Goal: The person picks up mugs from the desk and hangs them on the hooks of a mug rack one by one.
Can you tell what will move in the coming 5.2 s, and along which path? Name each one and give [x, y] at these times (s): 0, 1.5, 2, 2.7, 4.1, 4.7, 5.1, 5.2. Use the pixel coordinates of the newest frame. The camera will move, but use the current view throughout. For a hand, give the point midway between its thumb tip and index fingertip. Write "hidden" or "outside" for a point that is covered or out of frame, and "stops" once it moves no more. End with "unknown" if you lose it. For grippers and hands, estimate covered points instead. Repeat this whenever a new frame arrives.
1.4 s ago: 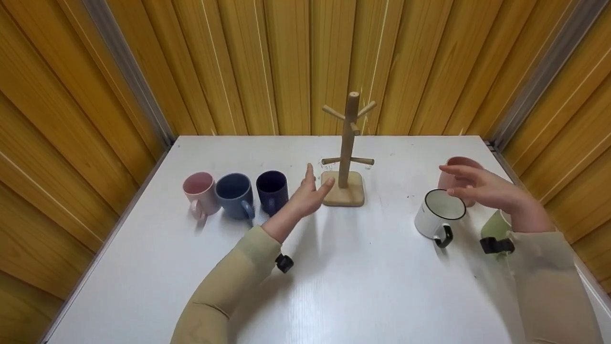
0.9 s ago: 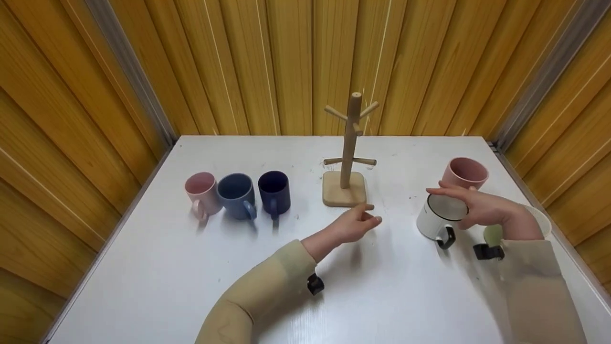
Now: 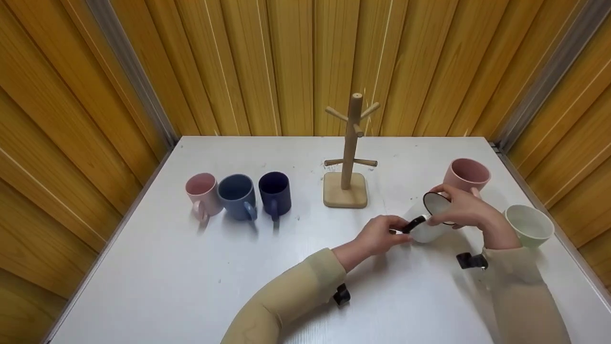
white mug with black handle: [427, 218] [359, 203] [335, 187] [336, 186] [338, 185] [332, 181] [332, 177] [324, 173]
left hand: [418, 237] [350, 180] [323, 185] [323, 184] [336, 163] [335, 155] [337, 150] [338, 149]
right hand: [434, 211] [373, 207] [348, 189] [350, 187] [373, 167] [363, 180] [353, 182] [353, 182]

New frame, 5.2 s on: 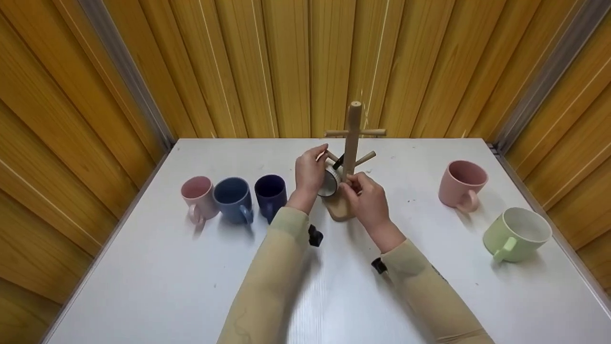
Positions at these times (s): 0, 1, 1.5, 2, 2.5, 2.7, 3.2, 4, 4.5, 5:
light green ribbed mug: [516, 235] [516, 235] [516, 235] [504, 236] [481, 228] [456, 221] [386, 212] [358, 203] [353, 201] [352, 202]
left hand: [334, 152] [356, 182] [357, 182] [356, 182] [356, 182] [355, 183] [355, 183] [354, 211] [350, 207] [347, 209]
right hand: [349, 185] [442, 185] [523, 220] [517, 232] [493, 226] [467, 221] [402, 207] [375, 194] [370, 195] [367, 195]

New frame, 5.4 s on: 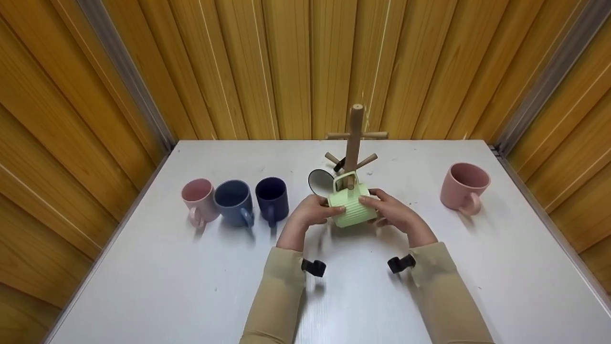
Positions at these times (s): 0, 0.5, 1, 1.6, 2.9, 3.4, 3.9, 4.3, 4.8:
white mug with black handle: [322, 181] [322, 181] [322, 181] [325, 170] [378, 182] stops
light green ribbed mug: [351, 204] [357, 206] [359, 204] [348, 201] [329, 178] stops
left hand: [345, 214] [359, 188] [360, 186] [350, 184] [336, 159] [360, 184] [364, 186] stops
right hand: [367, 198] [367, 198] [382, 160] [378, 168] [356, 193] [360, 194] [419, 183] [471, 180] [465, 185]

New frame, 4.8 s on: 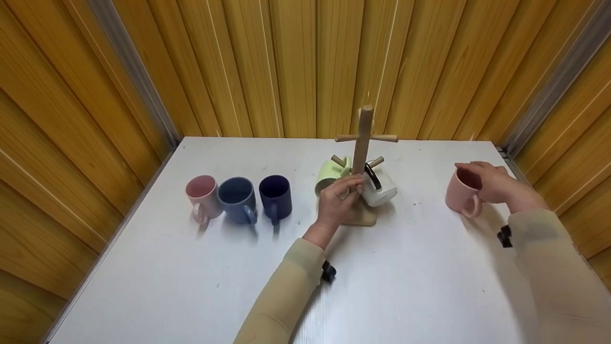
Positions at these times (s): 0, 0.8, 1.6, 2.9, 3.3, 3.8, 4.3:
pink mug: [464, 191] [452, 197] [387, 210] [362, 211] [360, 209] stops
left hand: [369, 186] [369, 186] [359, 196] [355, 213] [352, 212] [346, 214] [299, 200]
right hand: [471, 186] [456, 186] [400, 196] [376, 205] [374, 209] [375, 210] [378, 206]

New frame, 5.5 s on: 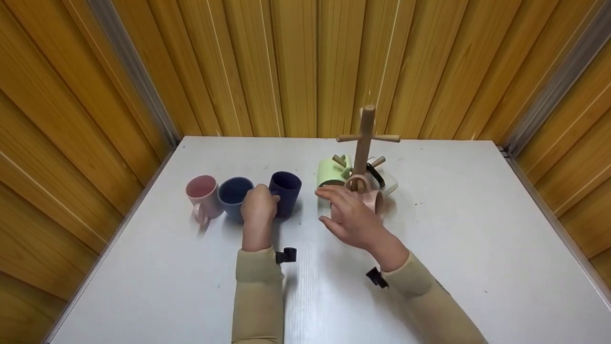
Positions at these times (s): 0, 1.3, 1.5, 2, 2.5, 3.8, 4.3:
white mug with black handle: [384, 182] [384, 182] [384, 182] [384, 182] [384, 182] [384, 182] [382, 205]
pink mug: [368, 201] [368, 201] [368, 201] [368, 201] [368, 201] [368, 201] [346, 212]
dark navy mug: [284, 193] [324, 185] [330, 173] [341, 162] [348, 165] [350, 167] [340, 159]
wooden mug rack: [361, 160] [361, 160] [361, 160] [361, 160] [361, 160] [369, 150] [370, 162]
left hand: [280, 199] [308, 172] [314, 178] [327, 168] [330, 169] [347, 136] [345, 127]
right hand: [324, 208] [338, 190] [348, 180] [358, 166] [361, 166] [387, 140] [379, 153]

